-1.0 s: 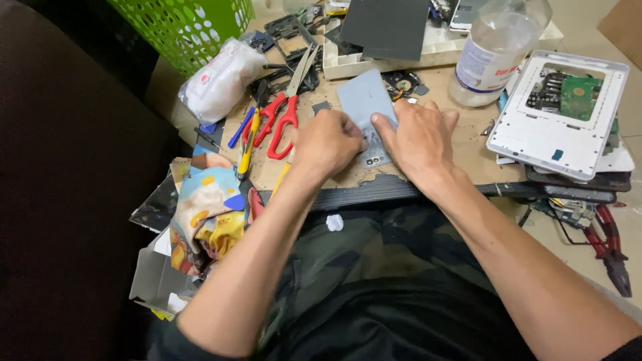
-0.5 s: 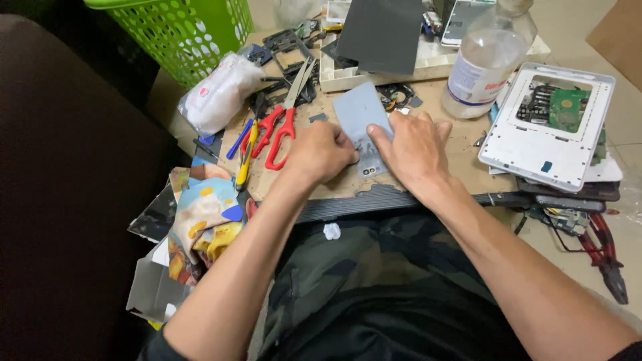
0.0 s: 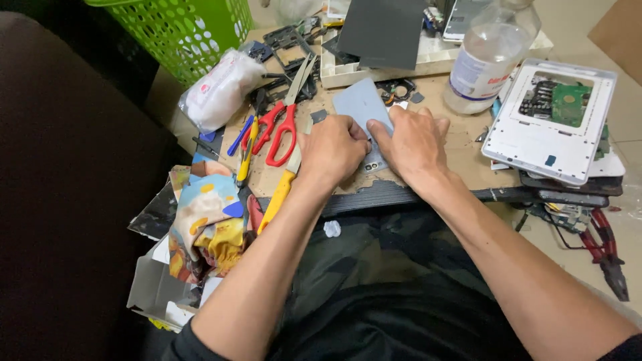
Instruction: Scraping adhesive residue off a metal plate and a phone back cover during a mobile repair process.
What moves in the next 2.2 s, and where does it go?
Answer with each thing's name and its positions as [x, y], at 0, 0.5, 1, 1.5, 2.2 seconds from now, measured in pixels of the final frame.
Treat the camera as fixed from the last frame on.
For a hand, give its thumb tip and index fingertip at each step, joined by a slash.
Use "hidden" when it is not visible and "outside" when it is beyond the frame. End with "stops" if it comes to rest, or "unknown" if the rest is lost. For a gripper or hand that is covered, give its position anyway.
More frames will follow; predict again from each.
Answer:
small metal scraper blade: [368, 144] [356, 154] [365, 146] [367, 144] [359, 148]
left hand: [362, 146]/[365, 149] [351, 153]/[352, 153] [356, 149]/[358, 149] [359, 144]/[360, 147] [353, 154]/[355, 151]

